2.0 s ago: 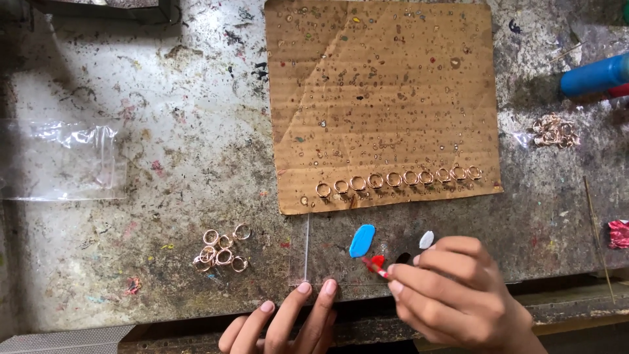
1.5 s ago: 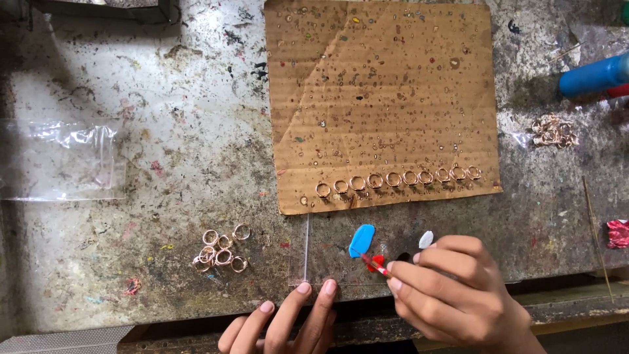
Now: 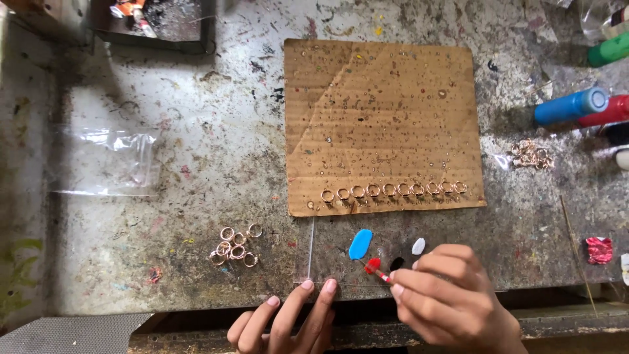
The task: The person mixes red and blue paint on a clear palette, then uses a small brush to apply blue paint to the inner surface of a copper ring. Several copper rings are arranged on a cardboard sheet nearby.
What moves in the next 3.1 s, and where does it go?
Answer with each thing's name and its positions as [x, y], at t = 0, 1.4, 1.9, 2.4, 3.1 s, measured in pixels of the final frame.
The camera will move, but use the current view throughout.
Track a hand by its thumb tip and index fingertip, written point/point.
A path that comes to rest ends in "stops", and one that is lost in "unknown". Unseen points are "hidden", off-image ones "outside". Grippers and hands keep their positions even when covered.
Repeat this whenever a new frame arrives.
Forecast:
small red-handled paint brush: [384, 277] outside outside outside outside
right hand: [395, 293]/[402, 289] outside outside outside [604, 296]/[601, 289]

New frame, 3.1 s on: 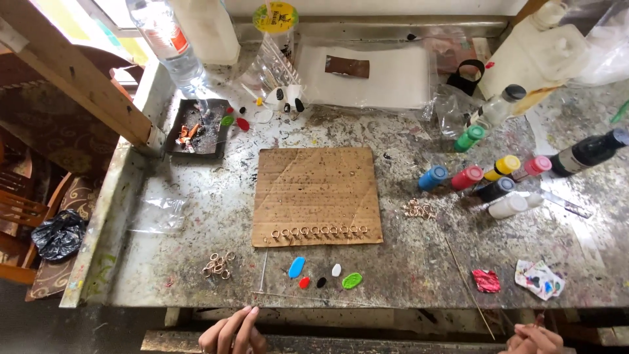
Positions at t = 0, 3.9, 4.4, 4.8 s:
small red-handled paint brush: [538, 321] [313, 280] stops
copper ring: [225, 274] outside [277, 349] [274, 343]
left hand: [252, 322]/[254, 308] outside/[276, 351] [272, 346]/[275, 335] [269, 335]/[270, 328]
right hand: [518, 329]/[520, 325] [306, 275]/[307, 275] stops

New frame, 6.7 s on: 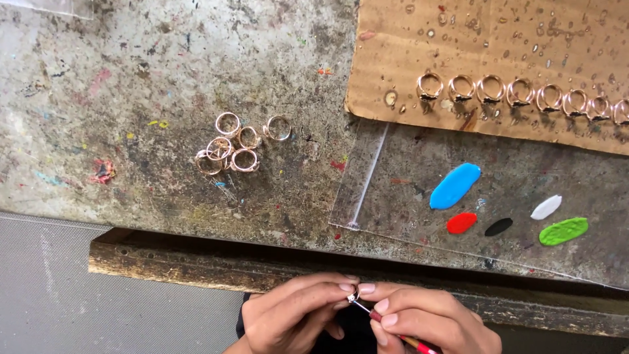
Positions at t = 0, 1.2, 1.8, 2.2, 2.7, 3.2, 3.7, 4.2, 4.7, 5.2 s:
small red-handled paint brush: [395, 329] [523, 282] [556, 342] [447, 345] [409, 336] [401, 330] [395, 326] [392, 325] [388, 323] [386, 322]
left hand: [337, 301]/[347, 287] [347, 302]/[357, 301] [344, 299]/[355, 292] [340, 296]/[352, 288] [340, 297]/[350, 285] stops
right hand: [375, 321]/[384, 318] [482, 236]/[502, 253] [514, 317]/[548, 321] [409, 333]/[427, 329] [385, 317]/[394, 323] [377, 313]/[384, 317] [376, 314]/[385, 316] [376, 315]/[385, 315] [369, 318]/[382, 317] [368, 323]/[379, 318]

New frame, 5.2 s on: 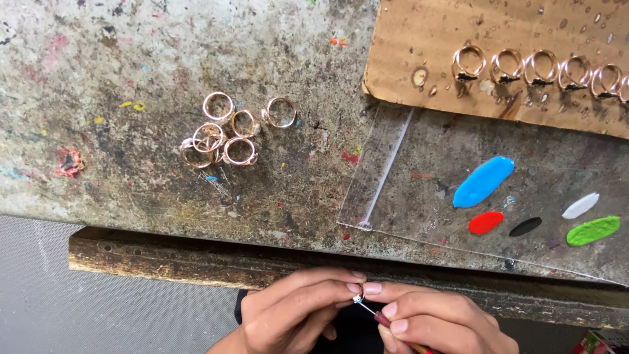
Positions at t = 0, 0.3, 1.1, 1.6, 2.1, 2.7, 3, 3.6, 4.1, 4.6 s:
small red-handled paint brush: [397, 331] [395, 329] [393, 330] [392, 330] [392, 329] [391, 328] [393, 328] [411, 326] [589, 321] [567, 303]
left hand: [337, 298]/[353, 288] [338, 298]/[353, 286] [335, 297]/[353, 286] [334, 298]/[352, 286] [336, 299]/[354, 287] [335, 299]/[353, 287] [336, 300]/[353, 287] [334, 303]/[353, 289] [345, 294]/[366, 297] [343, 298]/[364, 298]
right hand: [376, 331]/[390, 328] [371, 321]/[390, 329] [368, 320]/[389, 327] [369, 323]/[389, 330] [372, 325]/[390, 329] [374, 329]/[390, 328] [374, 329]/[393, 330] [398, 343]/[425, 337] [519, 249]/[552, 279] [505, 237]/[536, 266]

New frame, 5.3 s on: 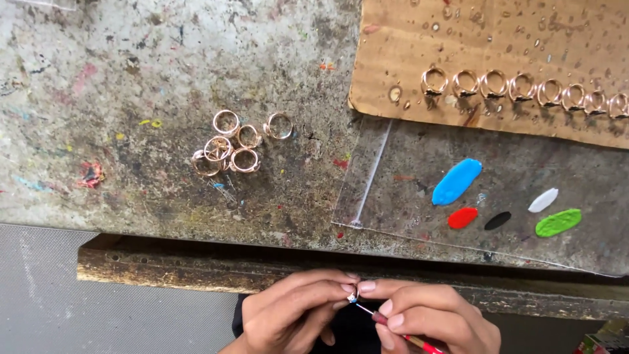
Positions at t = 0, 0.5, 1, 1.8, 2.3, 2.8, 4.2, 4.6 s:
small red-handled paint brush: [402, 332] [397, 327] [394, 323] [390, 323] stops

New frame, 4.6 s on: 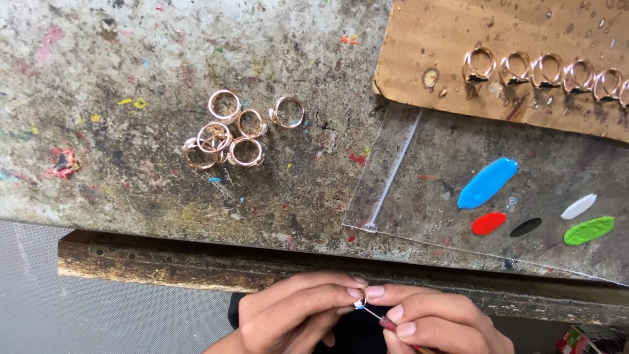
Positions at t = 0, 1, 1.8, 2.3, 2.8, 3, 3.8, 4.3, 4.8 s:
small red-handled paint brush: [399, 332] [390, 336] outside outside outside [435, 347] [416, 330] [415, 329] [420, 323]
left hand: [344, 304]/[356, 292] [343, 304]/[357, 292] [344, 313]/[361, 305] [350, 305]/[370, 302] [344, 308]/[361, 296] [338, 304]/[360, 292] [335, 303]/[364, 290] stops
right hand: [381, 327]/[400, 331] [379, 343]/[396, 339] [497, 349]/[525, 346] [563, 225]/[580, 239] outside [401, 333]/[417, 331] [391, 322]/[402, 318] [391, 322]/[402, 319] [416, 339]/[435, 333]

